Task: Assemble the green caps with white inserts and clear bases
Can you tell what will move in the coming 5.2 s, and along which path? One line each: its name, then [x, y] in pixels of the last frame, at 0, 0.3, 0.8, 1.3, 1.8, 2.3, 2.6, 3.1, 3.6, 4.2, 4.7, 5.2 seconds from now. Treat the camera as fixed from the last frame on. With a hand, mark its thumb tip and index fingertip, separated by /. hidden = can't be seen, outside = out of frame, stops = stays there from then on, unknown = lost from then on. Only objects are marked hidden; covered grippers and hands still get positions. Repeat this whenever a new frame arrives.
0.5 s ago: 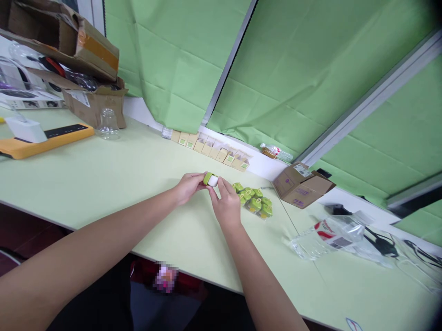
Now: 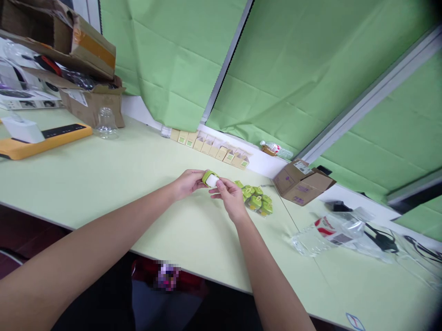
green cap: [208, 177] [210, 178] [218, 189] [220, 184] [212, 189] [209, 191] [208, 191] [208, 189] [208, 189] [208, 188] [183, 167] [164, 151]
white insert: [212, 180] [214, 182] [218, 195] hidden hidden hidden hidden hidden hidden hidden hidden hidden
clear plastic base: hidden hidden [197, 181] [207, 188] [209, 194] [207, 197] [208, 199] [208, 199] [208, 198] [208, 198] hidden hidden
left hand: [214, 174]/[215, 177] [213, 173]/[214, 177] [205, 165]/[205, 168] [209, 198]/[211, 185] [213, 204]/[208, 193] [212, 204]/[211, 192] [213, 199]/[212, 191] [213, 197]/[219, 187] [213, 197]/[219, 189] [214, 198]/[219, 192] unknown
right hand: [217, 182]/[214, 179] [221, 180]/[217, 181] [216, 183]/[216, 185] [222, 180]/[221, 180] [215, 185]/[213, 184] [213, 188]/[209, 187] [211, 190]/[209, 189] [213, 187]/[209, 188] [210, 189]/[209, 190] [211, 189]/[209, 190] [225, 183]/[222, 182] [233, 191]/[232, 189]

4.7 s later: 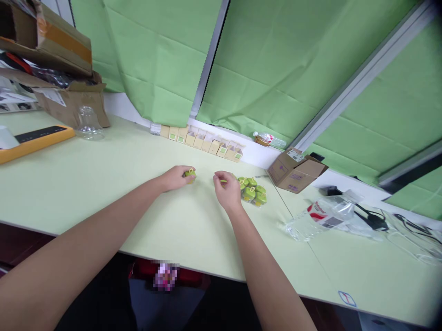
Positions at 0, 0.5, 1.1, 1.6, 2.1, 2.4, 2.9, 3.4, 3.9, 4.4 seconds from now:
green cap: [172, 163] [152, 148] stops
green cap: hidden [221, 178] [219, 178] [201, 186] [214, 179] [206, 179] [209, 181] [205, 182] [205, 180] [200, 170]
clear plastic base: hidden [221, 185] [218, 184] [202, 192] [192, 177] [188, 174] [185, 171] [185, 171] [185, 171] hidden
right hand: [216, 176]/[214, 175] [226, 183]/[225, 181] [223, 178]/[223, 175] [206, 182]/[204, 180] [217, 172]/[218, 175] [202, 182]/[207, 177] [205, 180]/[205, 180] [208, 182]/[206, 183] [209, 182]/[207, 184] [208, 181]/[211, 175]

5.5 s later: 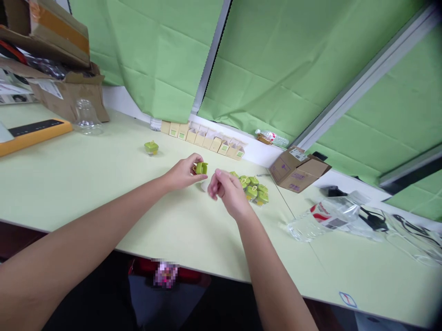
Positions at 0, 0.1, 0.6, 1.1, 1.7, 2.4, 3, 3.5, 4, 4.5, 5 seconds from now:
green cap: [201, 168] [202, 170] [201, 170] [201, 171] [201, 169] [206, 170] [209, 176] [200, 165] [193, 164] [195, 176] [198, 178]
left hand: [208, 177]/[204, 166] [207, 177]/[204, 166] [207, 180]/[205, 169] [207, 181]/[205, 169] [207, 178]/[205, 166] [205, 178]/[212, 167] [206, 182]/[216, 173] [203, 173]/[205, 160] [199, 172]/[198, 159] [201, 185]/[202, 179] [203, 186]/[205, 181]
right hand: [202, 191]/[203, 199] [172, 260]/[173, 254] unknown

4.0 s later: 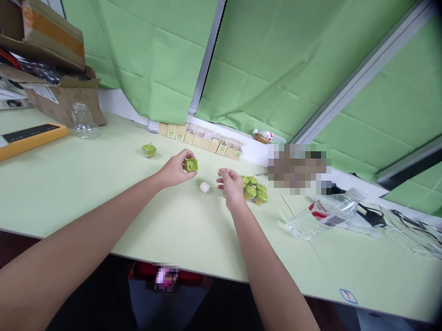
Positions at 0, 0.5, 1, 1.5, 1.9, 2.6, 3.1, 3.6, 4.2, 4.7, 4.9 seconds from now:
green cap: [191, 165] [193, 177] [196, 179] [194, 175] [195, 180] [193, 189] [193, 189] [193, 189] [190, 189] [207, 168] [203, 168]
white insert: [204, 187] [204, 187] [205, 183] [206, 179] [205, 182] [206, 178] [207, 181] [206, 179] [206, 179] [206, 179] hidden
left hand: [197, 172]/[196, 160] [199, 185]/[200, 179] [201, 186]/[203, 181] [202, 183]/[203, 173] [202, 188]/[205, 176] [205, 174]/[192, 171] [204, 175]/[196, 174] [206, 179]/[199, 167] [193, 168]/[195, 169] [189, 169]/[198, 161] [199, 180]/[208, 159]
right hand: [220, 172]/[220, 172] [207, 180]/[206, 180] [209, 178]/[207, 178] [212, 174]/[210, 174] [210, 178]/[209, 178] [212, 173]/[222, 182] [207, 184]/[210, 188] [210, 189]/[208, 189] [198, 194]/[190, 195] [210, 177]/[205, 173] [208, 177]/[202, 174]

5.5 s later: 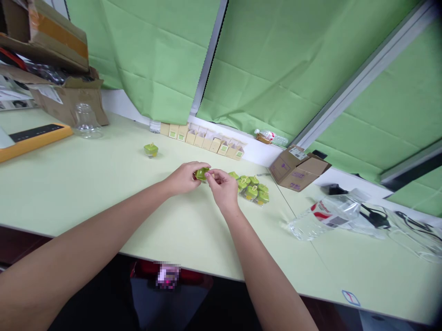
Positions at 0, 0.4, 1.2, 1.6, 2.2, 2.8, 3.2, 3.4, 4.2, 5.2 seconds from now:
green cap: [202, 174] [204, 178] [204, 179] [204, 180] [202, 177] [203, 178] [209, 175] [209, 175] [210, 174] [197, 158]
left hand: [200, 180]/[212, 169] [205, 183]/[216, 171] [204, 183]/[213, 174] [204, 183]/[211, 175] [204, 181]/[211, 173] [207, 182]/[211, 174] [210, 183]/[214, 171] [209, 184]/[216, 170] [208, 171]/[209, 171] [197, 155]/[194, 158]
right hand: [208, 173]/[207, 174] [210, 177]/[205, 178] [209, 178]/[206, 178] [208, 177]/[204, 180] [207, 176]/[205, 175] [207, 175]/[205, 174] [208, 173]/[213, 172] [208, 173]/[211, 173] [211, 172]/[211, 169] [218, 180]/[219, 173]

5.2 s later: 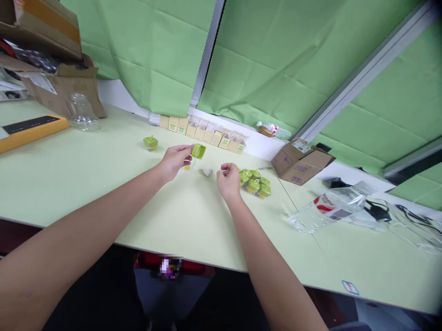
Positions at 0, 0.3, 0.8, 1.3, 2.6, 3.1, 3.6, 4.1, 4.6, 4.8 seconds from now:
green cap: [198, 151] [199, 153] [200, 157] [203, 158] [204, 160] [203, 158] [201, 156] [203, 158] [196, 149] [197, 149]
white insert: [207, 171] [206, 172] [210, 161] [209, 162] [209, 163] [208, 160] [207, 158] [209, 160] [203, 150] [203, 150]
left hand: [198, 147]/[195, 151] [199, 147]/[198, 153] [201, 149]/[199, 154] [204, 152]/[204, 156] [205, 153]/[206, 159] [205, 154]/[206, 157] [204, 156]/[207, 155] [206, 157]/[208, 157] [200, 152]/[203, 150] [198, 151]/[202, 149]
right hand: [219, 173]/[220, 166] [205, 177]/[203, 169] [213, 163]/[215, 158] [208, 165]/[212, 159] [208, 169]/[208, 158] [207, 168]/[209, 154] [208, 165]/[212, 154] [207, 167]/[211, 156] [207, 170]/[214, 149] [205, 172]/[207, 156]

